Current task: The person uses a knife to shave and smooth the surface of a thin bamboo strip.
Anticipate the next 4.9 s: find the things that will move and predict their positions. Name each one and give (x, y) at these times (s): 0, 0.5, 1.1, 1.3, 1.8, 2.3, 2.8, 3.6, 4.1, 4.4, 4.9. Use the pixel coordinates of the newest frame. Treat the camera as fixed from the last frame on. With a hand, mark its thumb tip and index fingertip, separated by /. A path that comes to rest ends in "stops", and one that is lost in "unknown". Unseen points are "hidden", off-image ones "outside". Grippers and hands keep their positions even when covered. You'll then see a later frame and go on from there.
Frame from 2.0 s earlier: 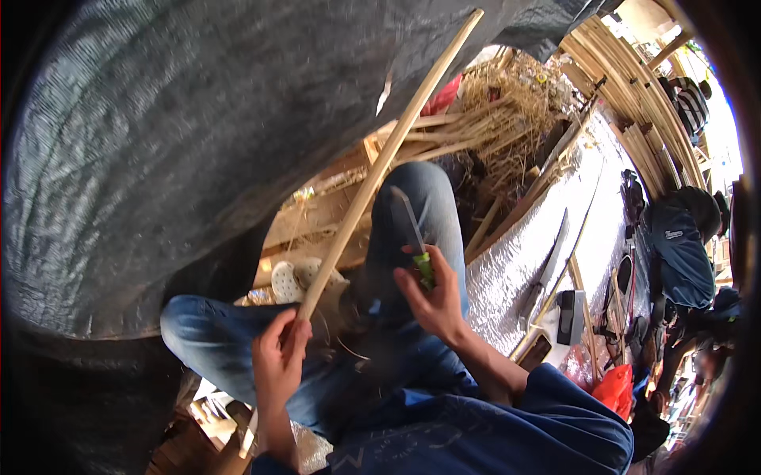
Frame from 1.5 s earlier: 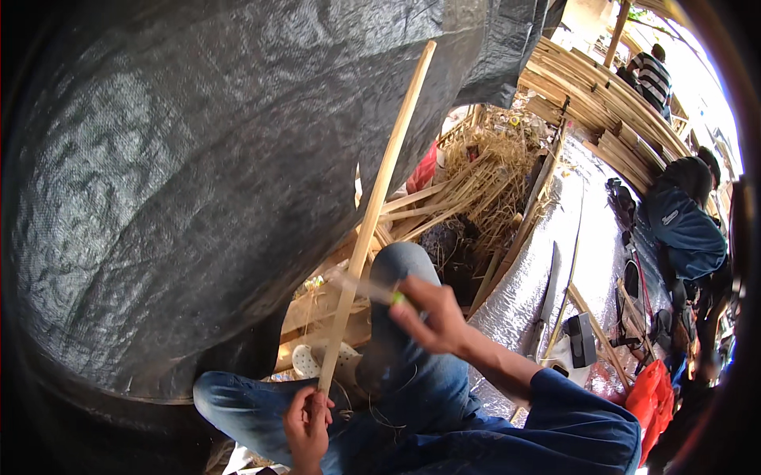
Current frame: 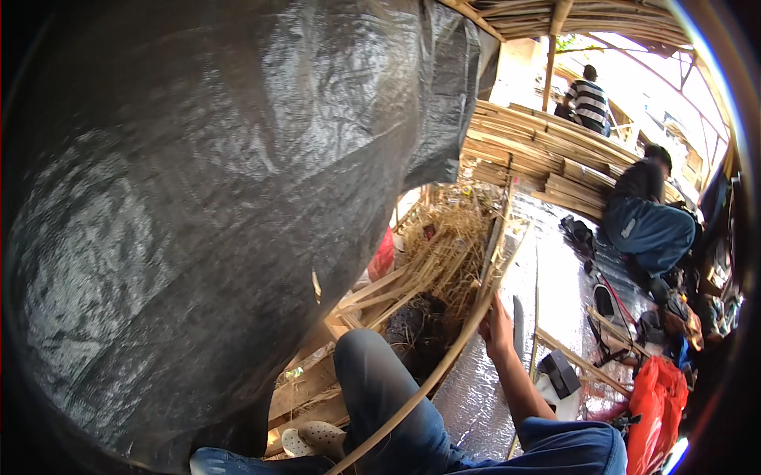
long thin bamboo strip: (438, 373) (231, 197) (334, 234) (308, 245) (327, 277) (276, 321) (289, 304) (275, 290) (276, 274) (281, 269) (286, 280)
knife with green handle: (485, 291) (480, 363) (454, 340) (441, 333) (365, 336) (334, 352) (308, 419) (294, 412) (289, 355) (287, 402) (283, 386)
left hand: outside (200, 389)/(210, 401) (253, 428)/(264, 449) (246, 434)/(261, 459) (283, 443)/(303, 460) (286, 459)/(297, 460) (299, 451)/(308, 450) (278, 441)/(298, 449) (279, 443)/(298, 455) (276, 450)/(295, 462) (285, 467)/outside
right hand: (498, 292)/(484, 300) (483, 352)/(475, 359) (439, 350)/(443, 356) (426, 341)/(430, 349) (356, 351)/(354, 358) (332, 368)/(324, 379) (301, 423)/(318, 404) (301, 423)/(305, 407) (297, 381)/(312, 373) (292, 374)/(303, 367) (285, 374)/(287, 356)

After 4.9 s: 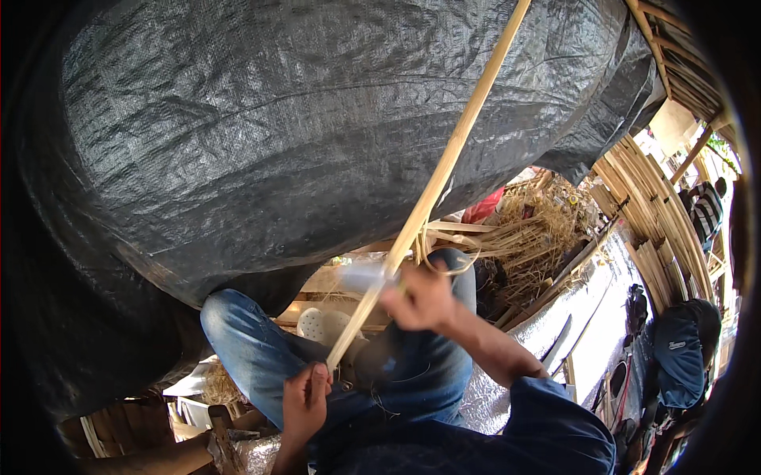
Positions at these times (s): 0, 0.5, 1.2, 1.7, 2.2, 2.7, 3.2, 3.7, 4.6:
long thin bamboo strip: (440, 178) (408, 215) (470, 239) (459, 235) (452, 239) (454, 282) (460, 260) (468, 270) (473, 302)
knife with green handle: (383, 281) (431, 237) (374, 331) (419, 294) (489, 213) (499, 279) (406, 338) (385, 382) (377, 425)
left hand: (321, 363)/(329, 382) (302, 402)/(299, 405) (355, 356)/(349, 349) (365, 364)/(358, 359) (349, 388)/(345, 383) (338, 411)/(342, 413) (352, 398)/(357, 413) (354, 413)/(361, 423) (372, 418)/(384, 424)
right hand: (396, 270)/(404, 252) (434, 253)/(416, 268) (381, 347)/(403, 342) (427, 300)/(449, 303) (491, 225)/(499, 238) (501, 259)/(492, 287) (414, 343)/(431, 342) (405, 387)/(413, 378) (391, 431)/(405, 422)

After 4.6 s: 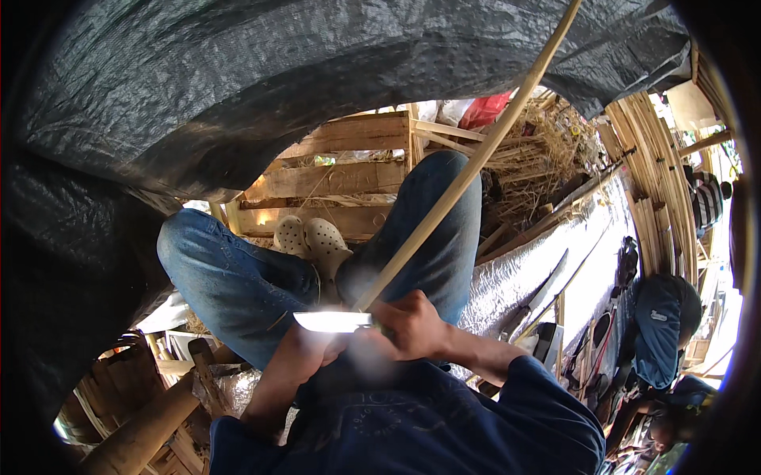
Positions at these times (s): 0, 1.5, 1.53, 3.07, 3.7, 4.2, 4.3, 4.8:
long thin bamboo strip: (471, 170) (411, 112) (383, 100) (135, 166) (78, 128) (160, 125) (182, 122) (248, 158)
knife with green handle: (347, 322) (323, 166) (296, 166) (170, 288) (74, 57) (195, 167) (217, 144) (429, 259)
left hand: (341, 312)/(356, 322) (247, 379)/(250, 380) (249, 381)/(253, 382) (269, 407)/(294, 408) (122, 249)/(150, 286) (327, 344)/(347, 350) (369, 339)/(384, 346) (310, 231)/(338, 213)
right hand: (363, 331)/(381, 321) (309, 188)/(306, 196) (279, 197)/(279, 205) (153, 288)/(164, 282) (67, 75)/(71, 90) (168, 191)/(171, 199) (190, 174)/(199, 189) (413, 282)/(404, 287)

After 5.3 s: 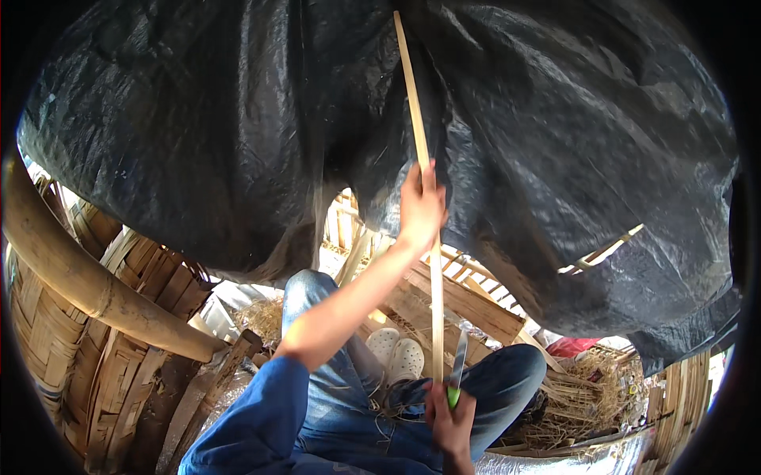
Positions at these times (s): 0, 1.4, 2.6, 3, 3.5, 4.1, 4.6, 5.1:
long thin bamboo strip: (433, 220) (377, 259) (406, 225) (485, 301) (559, 220) (558, 258) (546, 281) (504, 275)
knife with green handle: (457, 374) (444, 389) (420, 411) outside (509, 331) (522, 370) (500, 416) (450, 456)
left hand: (433, 164)/(440, 166) (371, 244)/(376, 246) (418, 296)/(423, 282) (474, 437)/(474, 438) (556, 237)/(557, 239) (432, 142)/(405, 162) (417, 214)/(427, 193) (521, 258)/(535, 255)
right hand: (438, 384)/(426, 395) (426, 402)/(425, 413) (414, 425)/(406, 421) outside (492, 333)/(478, 343) (505, 367)/(489, 373) (482, 418)/(467, 423) (433, 455)/(421, 462)

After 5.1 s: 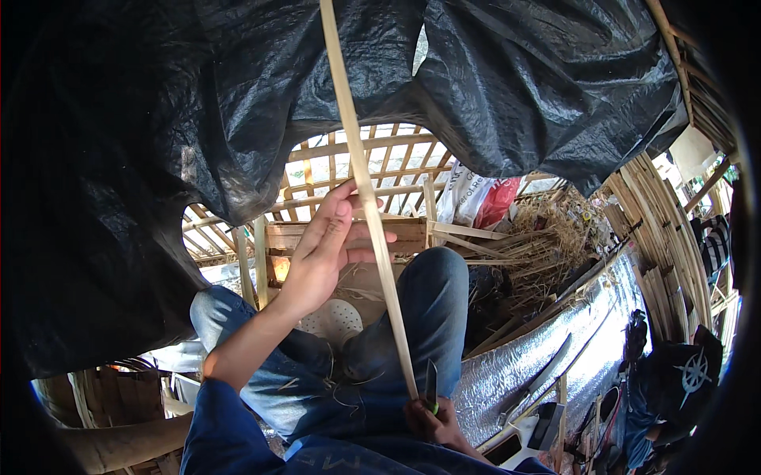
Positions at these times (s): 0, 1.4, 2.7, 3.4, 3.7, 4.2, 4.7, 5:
long thin bamboo strip: (369, 202) (308, 251) (336, 189) (358, 205) (361, 208) (362, 201) (367, 208) (341, 209)
knife with green handle: (432, 394) (417, 287) (309, 296) (352, 300) (340, 303) (343, 260) (328, 305) (332, 267)
left hand: (338, 198)/(365, 178) (273, 342)/(289, 343) (293, 291)/(304, 315) (310, 310)/(327, 337) (310, 315)/(328, 344) (287, 337)/(305, 348) (298, 356)/(303, 353) (301, 341)/(300, 334)
right hand: (415, 402)/(411, 414) (403, 305)/(403, 314) (337, 297)/(336, 288) (373, 292)/(364, 282) (365, 278)/(357, 266) (357, 257)/(352, 249) (356, 281)/(352, 271) (360, 265)/(352, 255)

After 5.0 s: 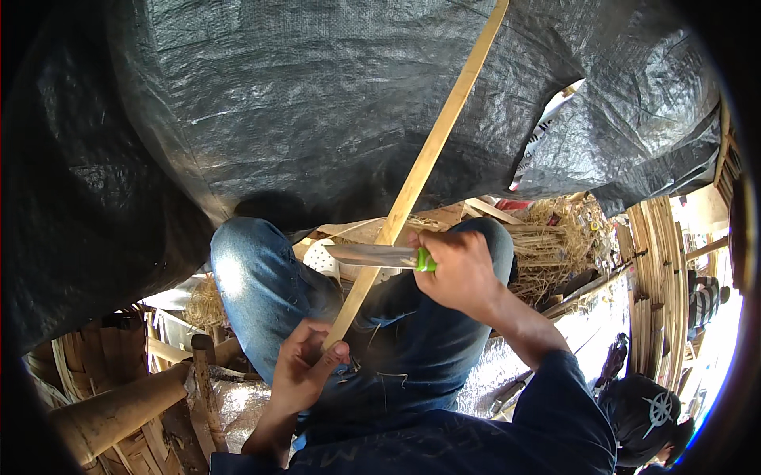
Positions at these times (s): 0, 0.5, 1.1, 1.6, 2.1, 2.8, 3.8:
long thin bamboo strip: (413, 188) (426, 210) (420, 228) (467, 270) (451, 194) (442, 194) (390, 195)
knife with green handle: (390, 256) (490, 129) (496, 120) (546, 111) (546, 191) (520, 180) (440, 147)
left hand: (346, 343)/(342, 331) (350, 352)/(349, 351) (334, 382)/(327, 381) (312, 421)/(309, 416) (330, 366)/(333, 363) (348, 335)/(363, 347) (332, 324)/(353, 334)
right hand: (424, 260)/(417, 247) (480, 153)/(483, 164) (486, 133)/(492, 145) (524, 125)/(520, 137) (516, 202)/(523, 223) (517, 209)/(516, 201) (458, 162)/(449, 169)

